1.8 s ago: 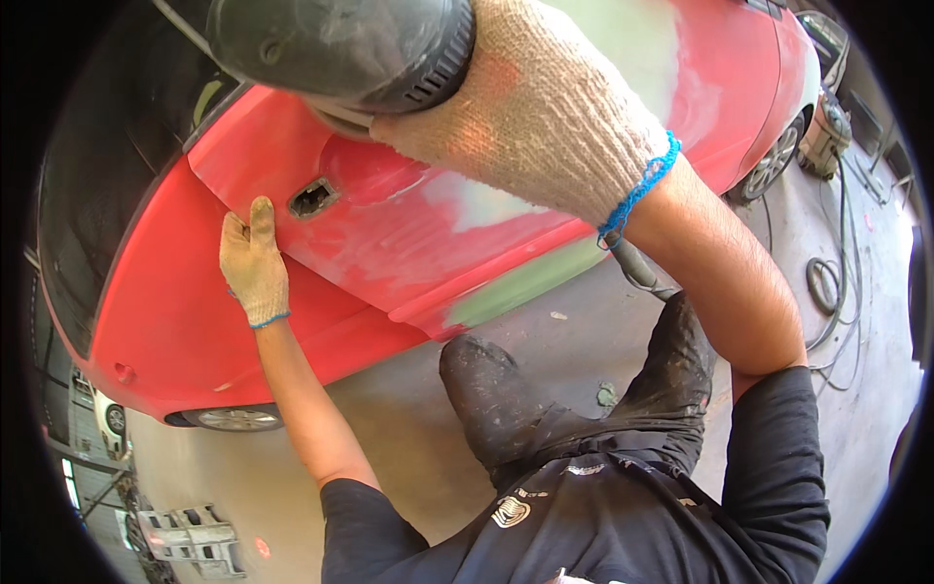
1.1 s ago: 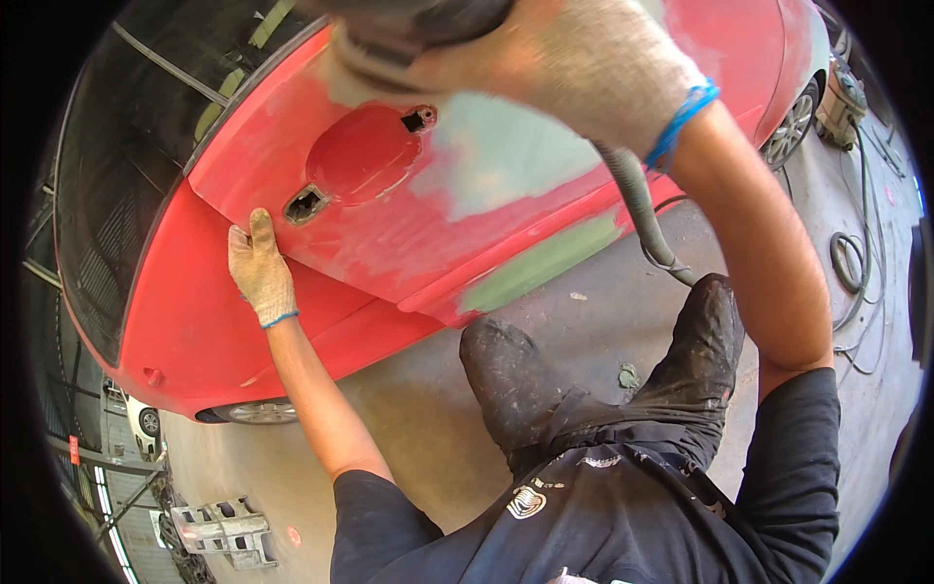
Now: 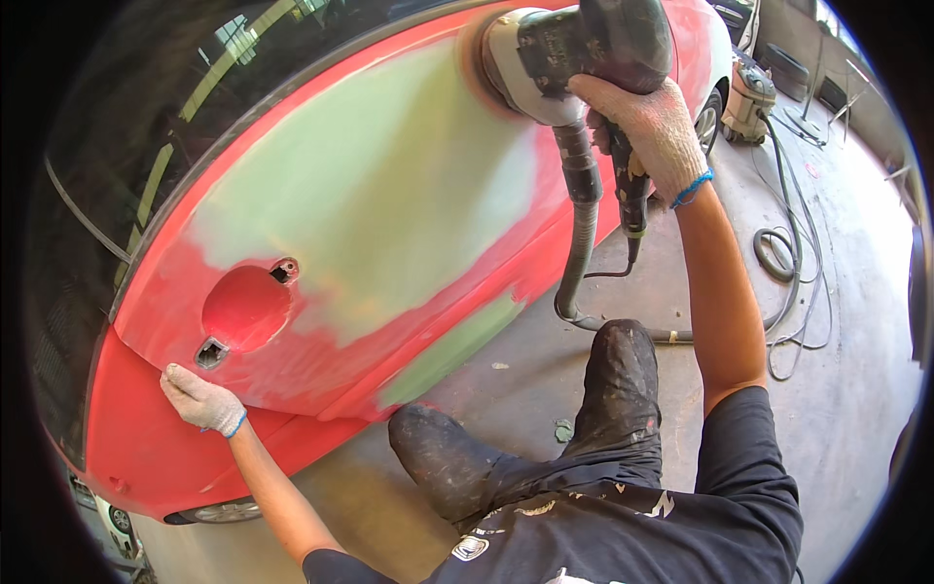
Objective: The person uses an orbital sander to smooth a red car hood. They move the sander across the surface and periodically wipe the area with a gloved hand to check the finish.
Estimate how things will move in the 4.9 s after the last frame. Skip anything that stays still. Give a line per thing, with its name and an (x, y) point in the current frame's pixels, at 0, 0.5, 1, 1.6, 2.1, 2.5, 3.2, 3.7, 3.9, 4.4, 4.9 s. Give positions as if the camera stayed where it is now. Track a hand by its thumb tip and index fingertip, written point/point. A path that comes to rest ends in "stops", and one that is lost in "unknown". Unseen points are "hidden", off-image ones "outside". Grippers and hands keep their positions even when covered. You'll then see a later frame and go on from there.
black orbital sander with hose: (572, 61) (446, 83) (597, 78) (533, 72) (559, 130) (551, 228) (322, 191) (284, 200) (283, 197) (491, 97) (501, 205)
left hand: (165, 367)/(174, 367) (163, 372)/(168, 370) (162, 371)/(168, 370) (166, 376)/(170, 372) (168, 372)/(171, 368) (172, 357)/(177, 357) (196, 299)/(206, 307) (204, 284)/(210, 289) (202, 290)/(211, 300) (246, 238)/(185, 215) (368, 227)/(298, 187)
right hand: (575, 87)/(590, 106) (389, 74)/(433, 49) (601, 98)/(607, 119) (544, 89)/(553, 99) (563, 183)/(572, 155) (547, 275)/(561, 255) (340, 252)/(358, 185) (286, 247)/(326, 189) (297, 235)/(333, 191) (494, 130)/(510, 135) (497, 263)/(525, 196)

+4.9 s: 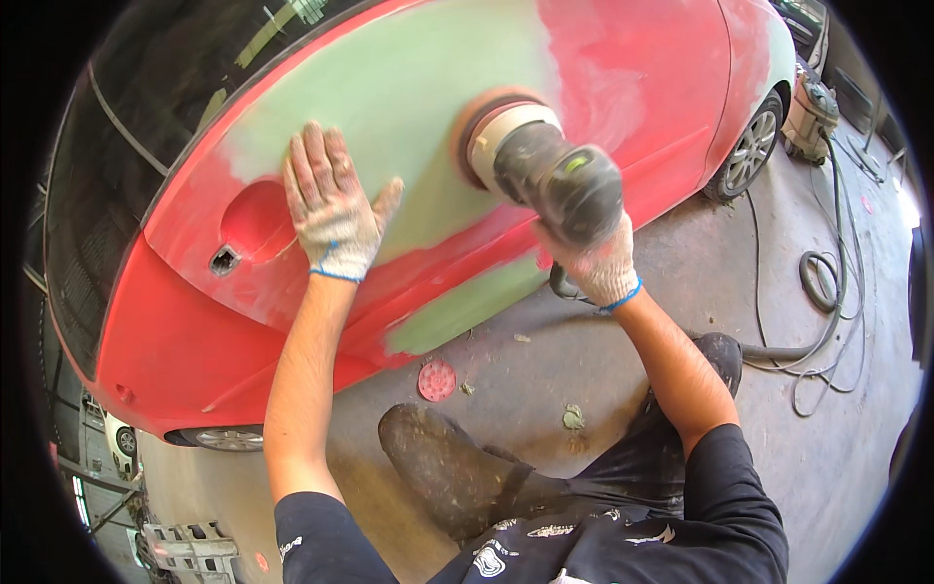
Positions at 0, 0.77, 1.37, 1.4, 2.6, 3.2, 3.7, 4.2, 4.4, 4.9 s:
black orbital sander with hose: (540, 165) (662, 118) (466, 211) (458, 221) (386, 195) (504, 39) (564, 23) (592, 9) (557, 12) (574, 7)
left hand: (396, 173)/(325, 124) (307, 160)/(232, 131) (536, 312)/(455, 241) (534, 308)/(454, 246) (411, 260)/(382, 198) (553, 51)/(449, 62) (604, 47)/(516, 42) (635, 35)/(537, 16) (589, 28)/(499, 22) (605, 18)/(518, 15)
right hand: (528, 226)/(567, 160) (649, 142)/(647, 156) (494, 257)/(519, 182) (491, 262)/(505, 188) (448, 308)/(454, 221) (523, 245)/(503, 171) (552, 201)/(553, 132) (587, 167)/(574, 107) (575, 175)/(559, 116) (601, 157)/(562, 105)

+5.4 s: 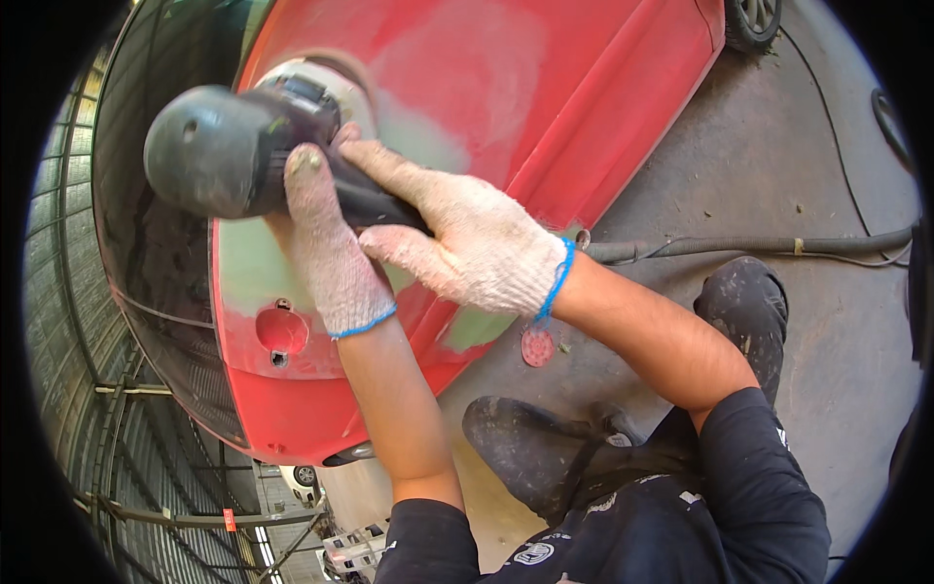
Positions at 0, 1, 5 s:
black orbital sander with hose: (260, 143) (488, 60) (448, 137)
left hand: (304, 143)/(286, 132) (362, 128)/(287, 91) (228, 334)/(232, 339)
right hand: (373, 239)/(361, 144) (502, 112)/(516, 104) (476, 190)/(463, 127)

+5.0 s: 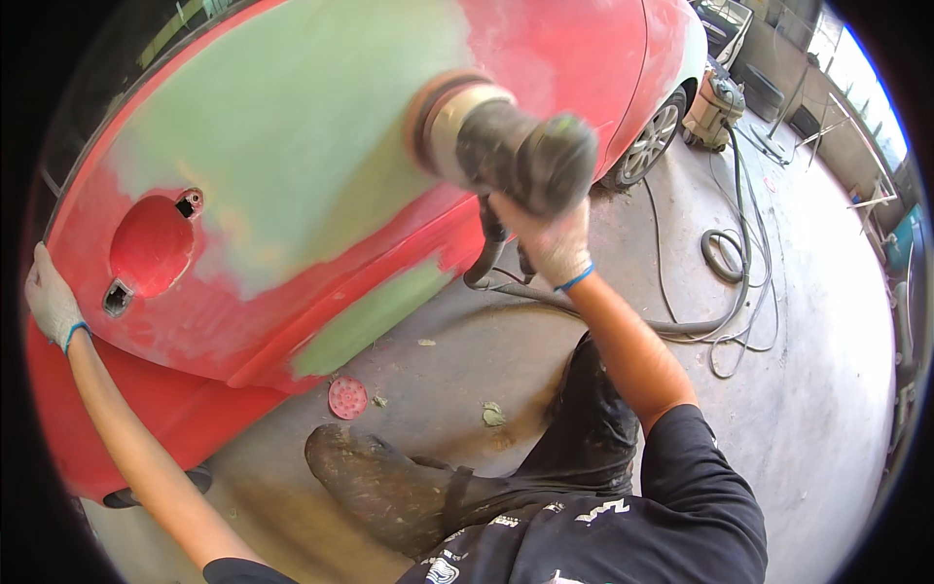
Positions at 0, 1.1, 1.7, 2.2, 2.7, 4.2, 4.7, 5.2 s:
black orbital sander with hose: (499, 146) (482, 52) (535, 118) (623, 121) (617, 126) (469, 121) (532, 93) (596, 121)
right hand: (492, 199)/(514, 147) (467, 34)/(475, 32) (519, 154)/(540, 122) (623, 126)/(610, 138) (605, 106)/(595, 117) (453, 182)/(502, 122) (519, 127)/(542, 97) (589, 98)/(587, 99)

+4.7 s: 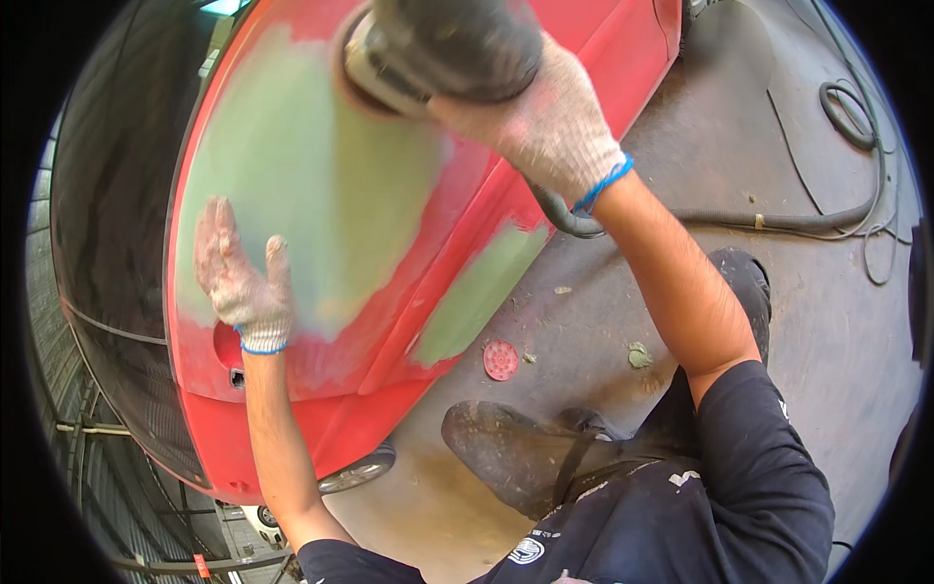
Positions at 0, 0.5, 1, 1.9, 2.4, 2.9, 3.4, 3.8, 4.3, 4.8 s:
black orbital sander with hose: (435, 51) (559, 15) (529, 12) (313, 63) (315, 28) (385, 28) (356, 33) (323, 62) outside (401, 197)
left hand: (270, 231)/(224, 197) (362, 46)/outside (329, 211)/(268, 160) (317, 300)/(282, 282) stops
right hand: (437, 103)/(464, 38) outside (529, 40)/(536, 33) (339, 103)/(354, 61) (333, 49)/(376, 36) (409, 68)/(433, 47) (373, 59)/(416, 46) (331, 67)/(382, 47) (455, 10)/(484, 11) (450, 251)/(418, 152)

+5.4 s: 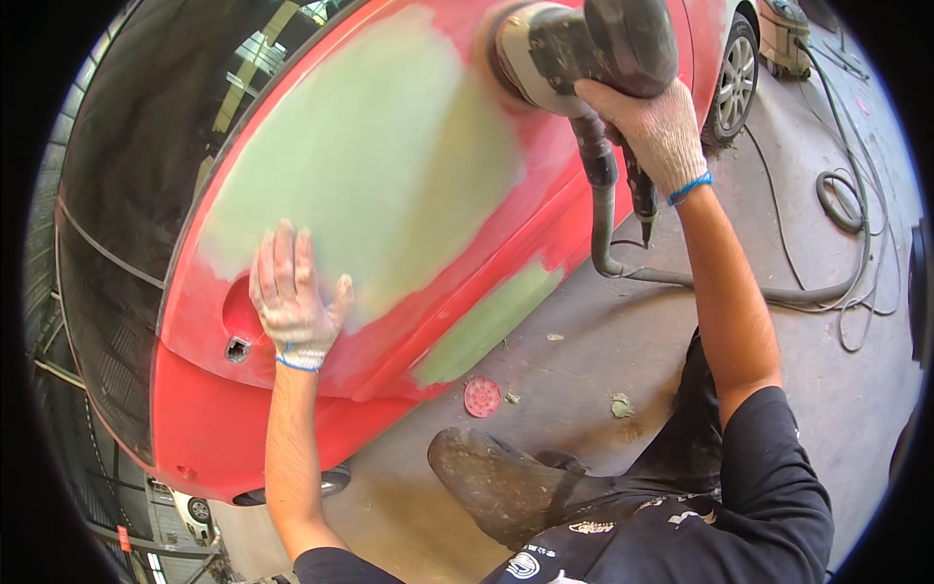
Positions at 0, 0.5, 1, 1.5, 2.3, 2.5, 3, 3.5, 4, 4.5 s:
black orbital sander with hose: (581, 51) (647, 69) (672, 95) (664, 117) (657, 110) (645, 98) (617, 102) (645, 97) (554, 104) (496, 148)
left hand: (338, 271)/(300, 229) (504, 97)/(490, 7) (405, 223)/(380, 141) (491, 153)/(499, 70) (469, 61)/outside (461, 89)/(430, 3) (382, 204)/(336, 125) (474, 111)/(465, 23) (378, 231)/(340, 155) (366, 277)/(317, 236)
right hand: (581, 90)/(597, 79) (637, 87)/(638, 99) (660, 55)/(656, 54) (662, 68)/(651, 59) (643, 66)/(638, 56) (633, 70)/(634, 52) (580, 96)/(594, 72) (627, 82)/(632, 57) (551, 167)/(580, 96) (513, 221)/(522, 127)

